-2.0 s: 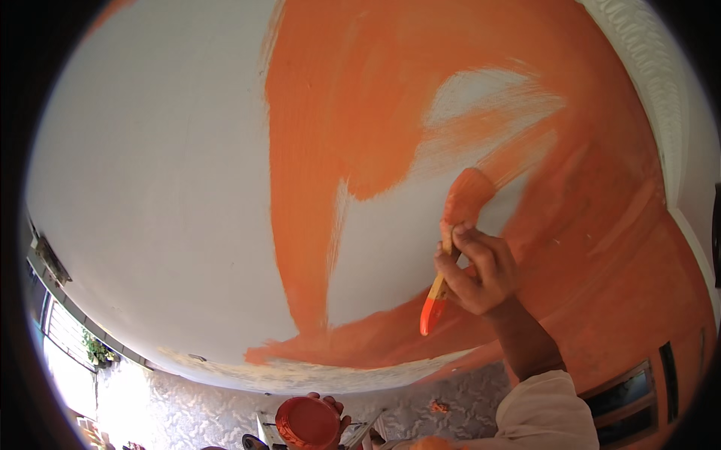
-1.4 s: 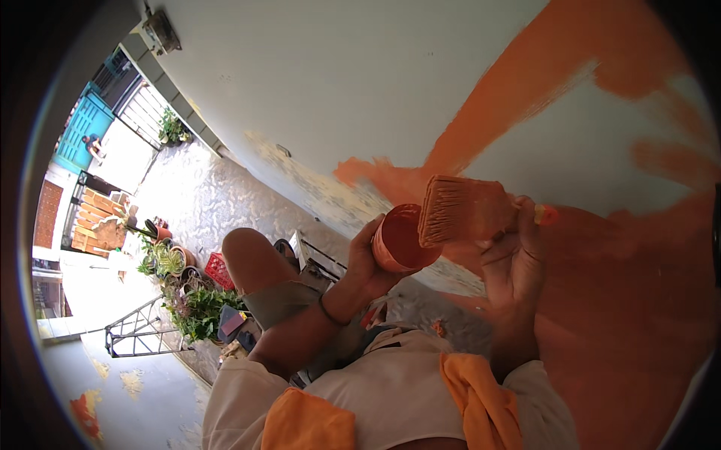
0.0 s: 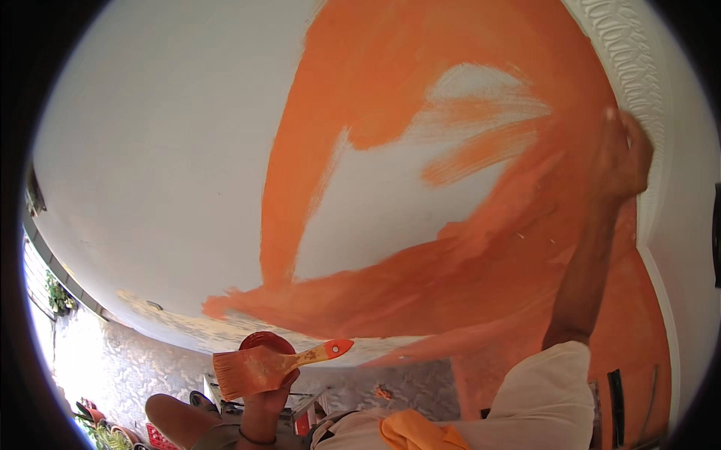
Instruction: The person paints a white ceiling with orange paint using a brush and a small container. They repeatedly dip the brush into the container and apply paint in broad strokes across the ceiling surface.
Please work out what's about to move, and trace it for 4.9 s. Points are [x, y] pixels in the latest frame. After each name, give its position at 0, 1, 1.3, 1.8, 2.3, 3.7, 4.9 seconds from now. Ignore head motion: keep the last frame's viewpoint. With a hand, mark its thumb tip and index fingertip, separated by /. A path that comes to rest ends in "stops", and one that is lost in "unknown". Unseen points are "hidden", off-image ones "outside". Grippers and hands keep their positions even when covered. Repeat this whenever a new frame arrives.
wide paintbrush with orange-tipped handle: [282, 363] [280, 370] [280, 369] [281, 370] [281, 366] [276, 357] [371, 286]
left hand: [239, 355]/[261, 342] [236, 361]/[257, 347] [237, 362]/[257, 347] [234, 363]/[256, 349] [237, 358]/[256, 344] [238, 340]/[263, 333] [243, 344]/[261, 332]
right hand: [587, 128]/[597, 126] [607, 40]/[624, 42] [607, 38]/[624, 41] [610, 42]/[625, 41] [604, 38]/[622, 41] [302, 369]/[303, 342] [424, 298]/[392, 267]

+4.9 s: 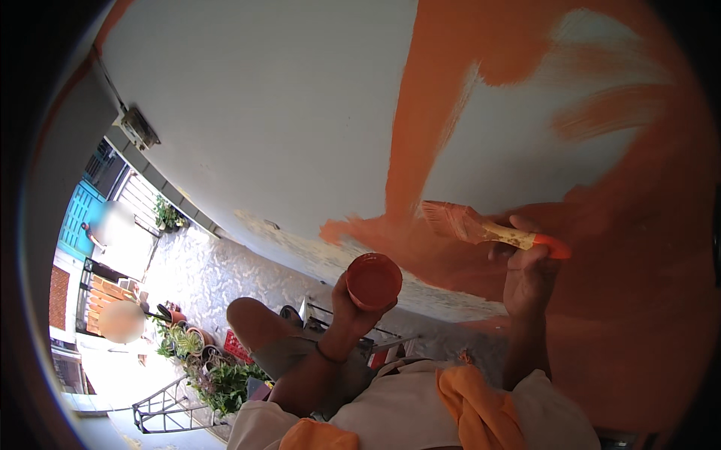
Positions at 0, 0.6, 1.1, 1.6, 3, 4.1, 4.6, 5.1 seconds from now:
wide paintbrush with orange-tipped handle: [490, 231] [486, 253] [413, 278] [409, 281] [447, 266] [557, 171] [554, 183] [547, 198]
small orange paint container: [373, 281] [390, 280] [392, 284] [395, 286] [389, 284] [374, 289] stops
right hand: [539, 255]/[515, 216] [513, 253]/[525, 233] [417, 290]/[429, 274] [407, 291]/[416, 276] [465, 252]/[478, 241] [556, 176]/[577, 174] [549, 183]/[564, 180] [547, 201]/[560, 198]

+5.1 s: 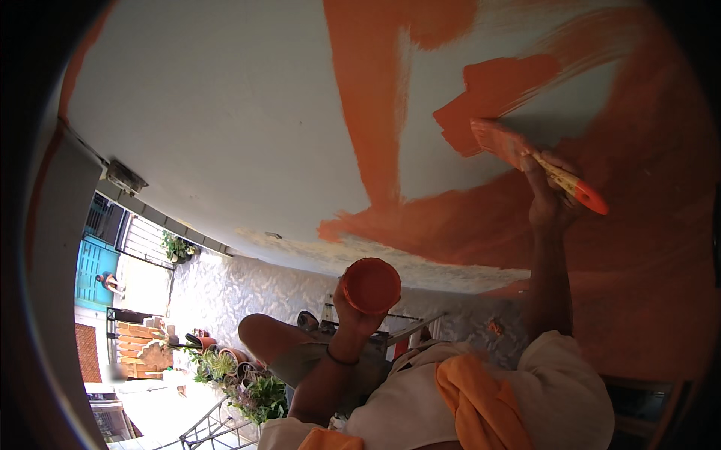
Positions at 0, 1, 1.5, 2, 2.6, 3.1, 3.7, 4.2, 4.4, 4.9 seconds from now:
wide paintbrush with orange-tipped handle: [532, 160] [547, 183] [609, 133] [686, 107] [645, 108] [642, 135] [580, 167] [587, 112] [653, 52] [581, 166]
right hand: [532, 163]/[546, 157] [543, 193]/[543, 192] [610, 132]/[613, 124] [675, 120]/[681, 111] [642, 119]/[646, 109] [653, 132]/[658, 113] [567, 166]/[577, 147] [581, 115]/[583, 101] unknown

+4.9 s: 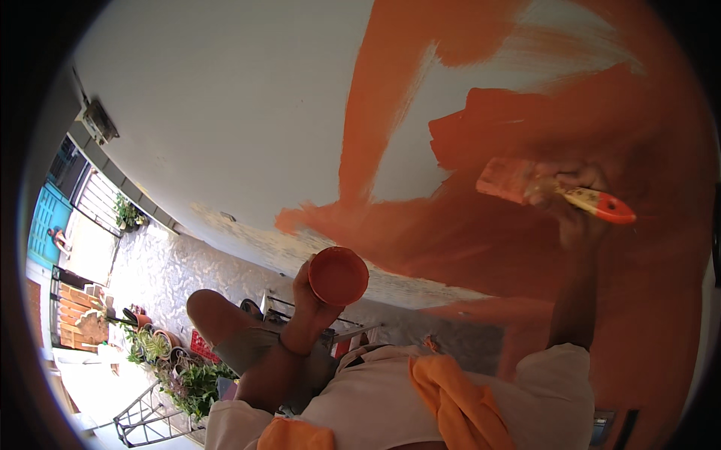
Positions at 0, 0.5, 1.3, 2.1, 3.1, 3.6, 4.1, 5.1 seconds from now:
wide paintbrush with orange-tipped handle: [549, 189] [414, 211] [410, 191] [406, 163] [376, 226] [411, 234] [500, 204] [678, 93]
small orange paint container: [338, 277] [342, 275] [336, 271] [328, 261] [324, 257] [329, 262] [331, 268] [326, 268]
left hand: [308, 259]/[332, 251] [306, 256]/[334, 249] [297, 255]/[324, 248] [291, 253]/[310, 241] [286, 249]/[308, 239] [293, 251]/[316, 241] stops
right hand: [544, 191]/[563, 173] [410, 217]/[417, 207] [411, 194]/[413, 188] [406, 167]/[407, 161] [376, 226]/[372, 223] [416, 233]/[414, 230] [499, 207]/[506, 202] [685, 93]/[689, 101]

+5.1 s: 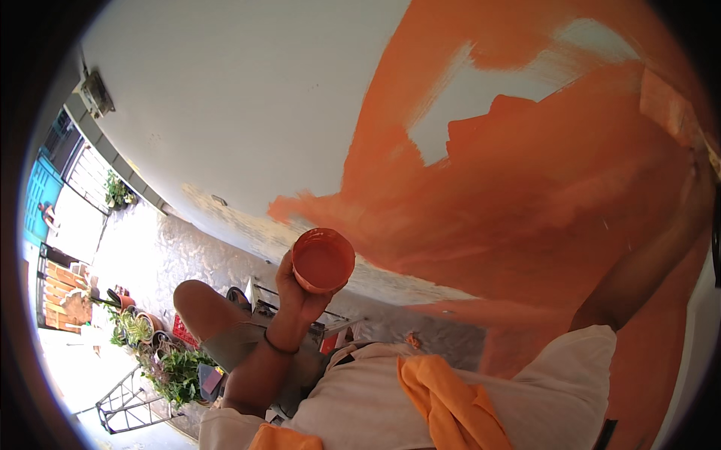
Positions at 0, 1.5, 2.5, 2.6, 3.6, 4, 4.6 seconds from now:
wide paintbrush with orange-tipped handle: [693, 129] [486, 144] [663, 71] [677, 83] [545, 119] [513, 104] [392, 232]
right hand: [699, 131]/[702, 138] [477, 152]/[480, 142] [649, 68]/[653, 62] [667, 79]/[672, 75] [532, 116]/[540, 108] [509, 107]/[513, 97] [400, 233]/[394, 231]

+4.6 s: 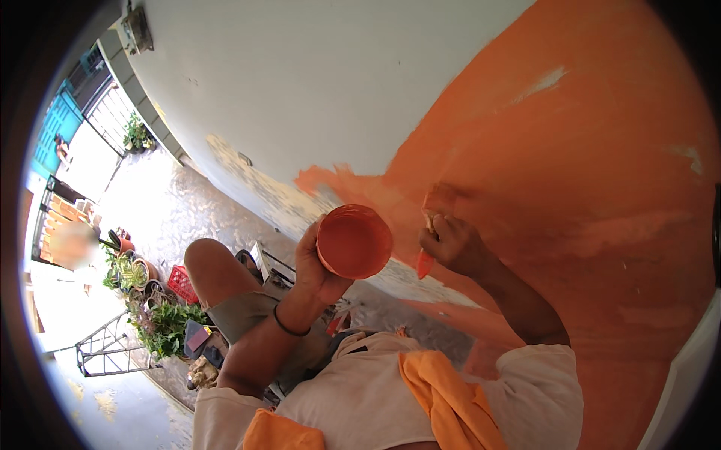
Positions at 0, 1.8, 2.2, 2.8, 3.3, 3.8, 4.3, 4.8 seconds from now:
wide paintbrush with orange-tipped handle: [430, 225] [569, 63] [392, 216] [580, 54] [582, 108] [646, 160] [439, 236] [432, 274]
small orange paint container: [354, 242] [330, 218] [305, 210] [309, 211] [308, 213] [314, 214] stops
left hand: [315, 219]/[345, 210] [296, 205]/[329, 193] [271, 205]/[303, 188] [282, 200]/[311, 187] [284, 203]/[315, 190] [293, 204]/[324, 194] [291, 206]/[323, 196] [299, 204]/[326, 199]
right hand: [438, 228]/[433, 225] [572, 65]/[567, 61] [386, 226]/[389, 227] [577, 57]/[582, 56] [583, 117]/[581, 113] [623, 165]/[629, 162] [437, 247]/[435, 243] [448, 274]/[444, 270]

